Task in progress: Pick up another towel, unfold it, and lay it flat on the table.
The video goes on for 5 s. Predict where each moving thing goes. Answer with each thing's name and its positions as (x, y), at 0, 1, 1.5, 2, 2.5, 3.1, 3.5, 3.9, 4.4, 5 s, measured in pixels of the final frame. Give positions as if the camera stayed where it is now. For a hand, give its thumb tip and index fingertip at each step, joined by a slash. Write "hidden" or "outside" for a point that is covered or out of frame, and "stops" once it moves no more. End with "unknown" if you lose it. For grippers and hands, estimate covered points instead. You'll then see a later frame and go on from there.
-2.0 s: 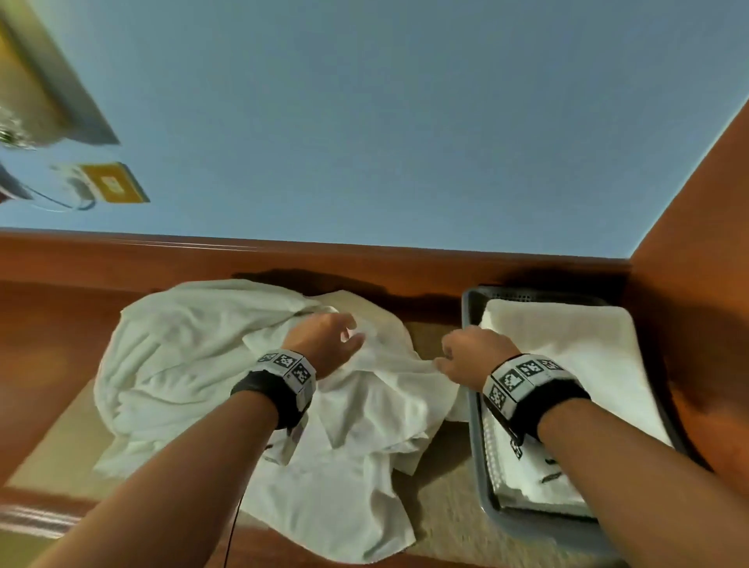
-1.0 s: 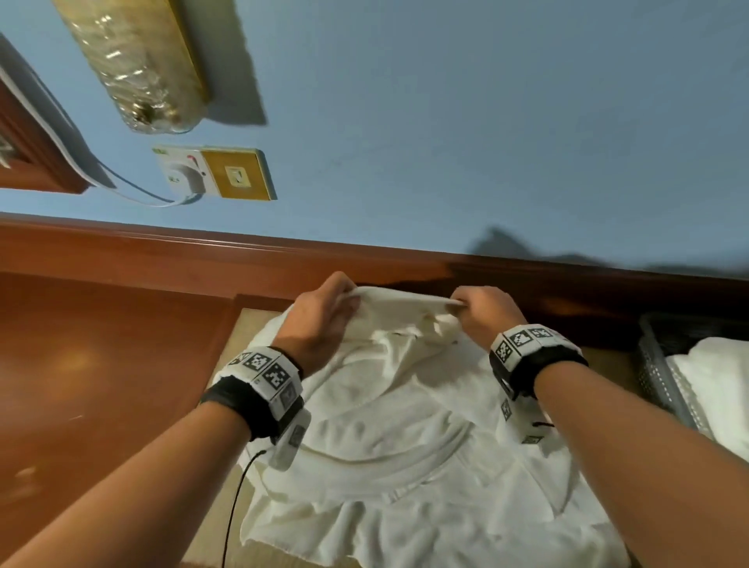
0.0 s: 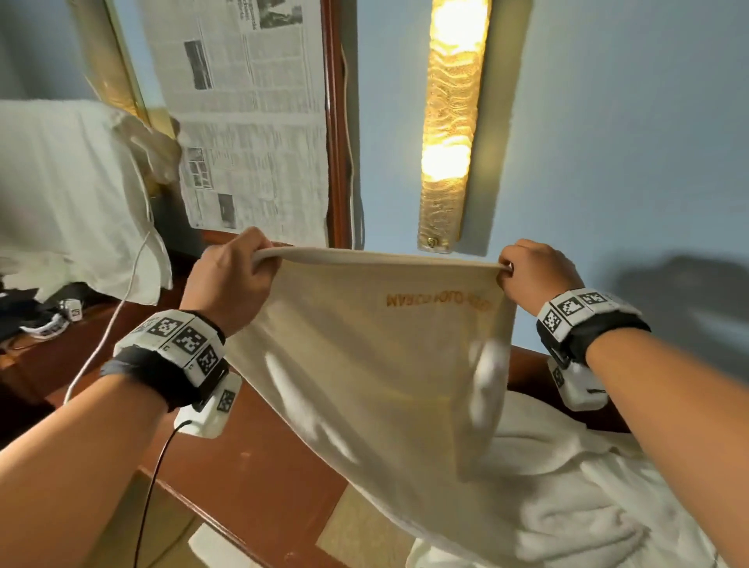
white towel with gold lettering: (404, 404) (294, 367) (288, 340) (202, 394) (21, 280) (77, 419) (208, 443) (31, 512) (156, 539) outside
left hand: (277, 253)/(269, 257) (338, 284)/(338, 285) (353, 241)/(353, 240) (268, 308)/(253, 316) (174, 147)/(185, 184) (310, 243)/(318, 283) (298, 259)/(295, 290) (318, 299)/(334, 345) (319, 301)/(327, 352) (253, 299)/(221, 357)
right hand: (507, 271)/(509, 274) (375, 265)/(377, 264) (372, 243)/(386, 247) (411, 395)/(393, 395) (266, 157)/(270, 164) (332, 250)/(343, 284) (463, 452)/(470, 470) (363, 305)/(363, 330) (436, 463)/(443, 494) (347, 325)/(340, 350)

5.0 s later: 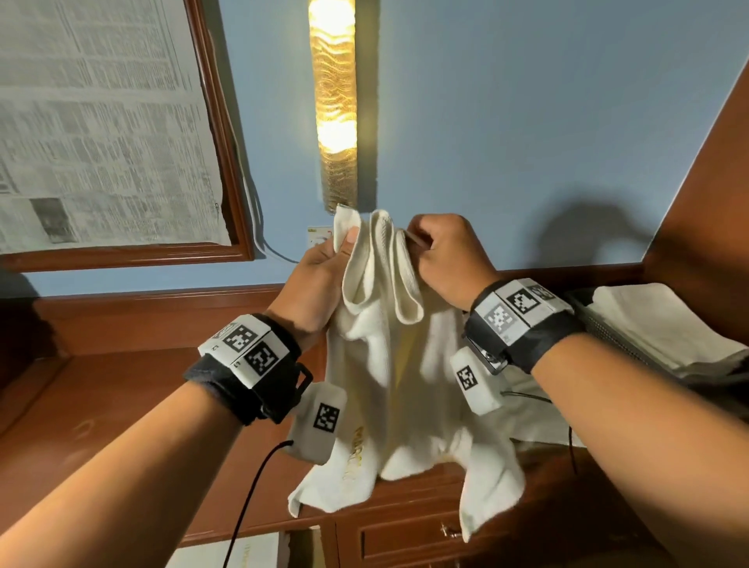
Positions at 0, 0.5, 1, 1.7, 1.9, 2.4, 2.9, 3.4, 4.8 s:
white towel with gold lettering: (398, 381) (267, 488) (27, 562) outside outside (142, 541) (166, 546) (107, 543) outside
left hand: (360, 237)/(386, 268) (205, 289)/(224, 334) (1, 371)/outside outside (68, 391)/(22, 431) (126, 359)/(131, 402) (163, 338)/(182, 376) outside/(48, 348) outside
right hand: (409, 243)/(417, 257) (333, 416)/(348, 434) (146, 369)/(147, 383) (264, 457)/(272, 481) (251, 375)/(196, 374) (209, 317)/(206, 336) (292, 467)/(315, 466) (292, 312)/(276, 309) outside

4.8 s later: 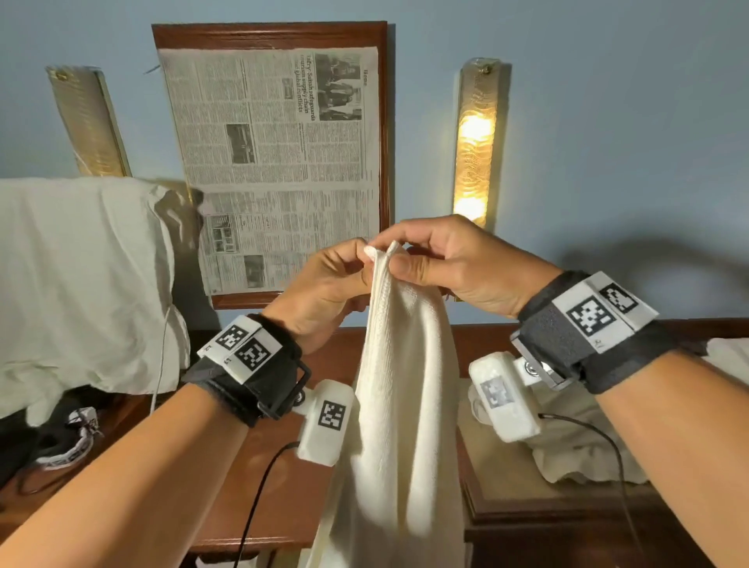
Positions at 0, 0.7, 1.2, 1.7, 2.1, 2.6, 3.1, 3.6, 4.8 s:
white towel with gold lettering: (400, 422) (424, 460) (460, 477) (392, 481) (403, 492) (331, 487) (322, 507) (317, 498) (468, 448)
left hand: (399, 265)/(396, 272) (401, 317)/(404, 333) (436, 315)/(446, 321) (296, 306)/(308, 314) (373, 354)/(380, 356) (330, 336)/(337, 343) (272, 343)/(280, 348) (352, 370)/(362, 369) (409, 408)/(402, 429)
right hand: (384, 263)/(366, 249) (401, 308)/(409, 303) (447, 350)/(440, 349) (544, 488)/(539, 492) (424, 414)/(421, 420) (340, 393)/(355, 410) (514, 550)/(508, 557) (357, 381)/(354, 377) (491, 295)/(490, 298)

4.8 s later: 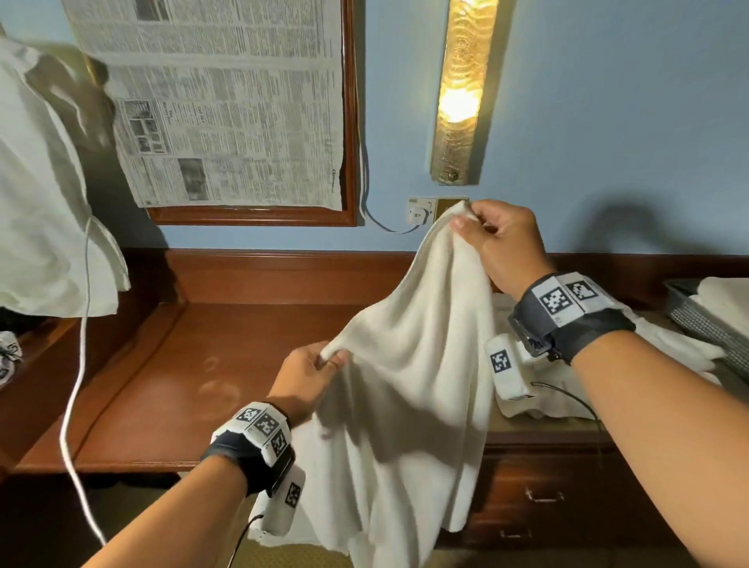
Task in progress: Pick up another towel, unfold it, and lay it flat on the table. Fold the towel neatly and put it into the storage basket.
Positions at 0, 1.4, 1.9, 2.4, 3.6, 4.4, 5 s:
white towel with gold lettering: (404, 404) (233, 430) (206, 512) (184, 460) (278, 382) (279, 366) (278, 365)
left hand: (345, 352)/(332, 376) (81, 335)/(83, 339) (5, 452)/(11, 446) outside (217, 403)/(208, 377) (226, 382)/(220, 361) (227, 390)/(224, 366)
right hand: (454, 218)/(454, 222) (352, 334)/(362, 336) (421, 431)/(425, 427) (427, 389)/(425, 372) (342, 397)/(356, 373) (332, 376)/(347, 358) (326, 388)/(343, 368)

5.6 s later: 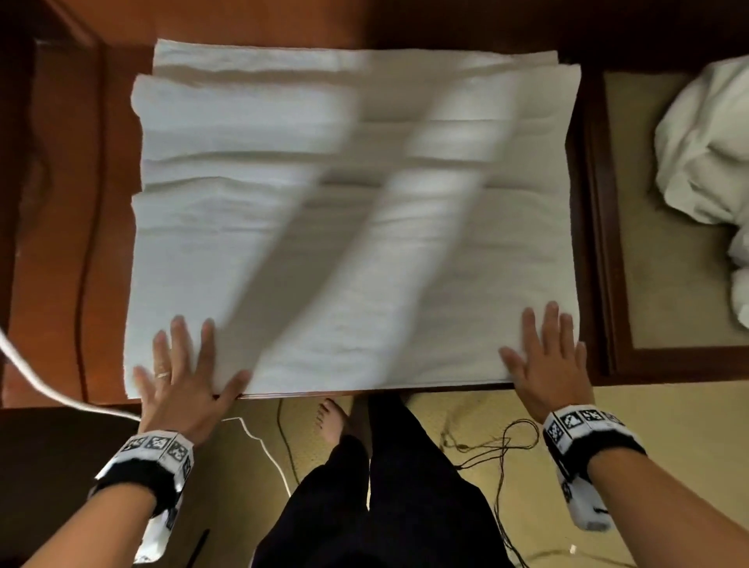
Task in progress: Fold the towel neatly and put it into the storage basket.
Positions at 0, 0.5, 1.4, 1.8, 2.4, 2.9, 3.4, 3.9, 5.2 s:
white towel with gold lettering: (357, 228) (355, 236) (361, 285) (359, 251) (367, 193) (364, 242) (361, 245) (371, 243) (377, 269)
left hand: (247, 371)/(210, 323) (270, 404)/(252, 335) (182, 412)/(170, 427) (154, 274)/(149, 292) (199, 213)/(187, 165) (288, 341)/(261, 292) (320, 348)/(299, 298) (336, 347)/(323, 296) (271, 157)/(256, 121)
right hand: (505, 348)/(531, 309) (459, 405)/(471, 337) (577, 402)/(568, 407) (589, 272)/(574, 271) (524, 183)/(523, 165) (454, 315)/(475, 274) (460, 310)/(481, 267) (416, 308)/(437, 259) (498, 154)/(490, 127)

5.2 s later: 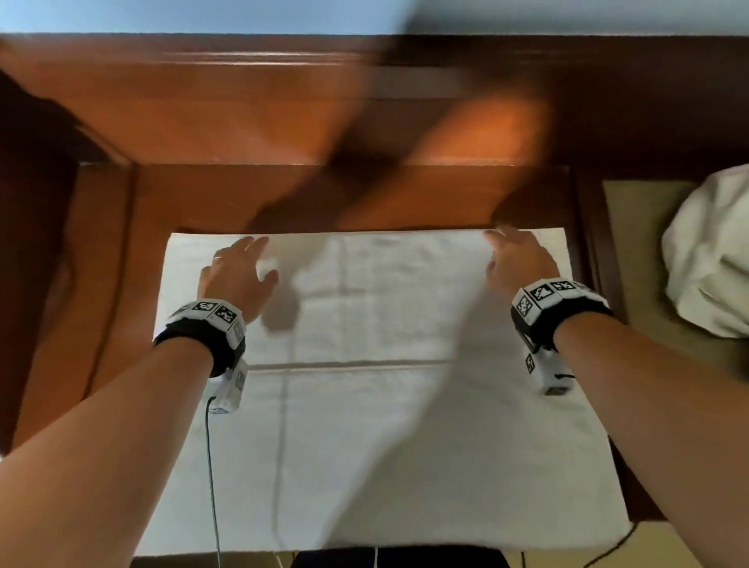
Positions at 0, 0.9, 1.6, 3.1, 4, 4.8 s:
white towel with gold lettering: (374, 381) (376, 458) (366, 447) (364, 380) (328, 390) (330, 386)
left hand: (274, 270)/(262, 236) (228, 372)/(210, 379) (261, 526)/(255, 461) (215, 478)/(228, 429) (283, 446)/(262, 387) (341, 412)/(314, 355)
right hand: (498, 265)/(489, 236) (542, 348)/(545, 351) (544, 519)/(526, 447) (476, 458)/(449, 415) (467, 424)/(496, 374) (536, 389)/(542, 374)

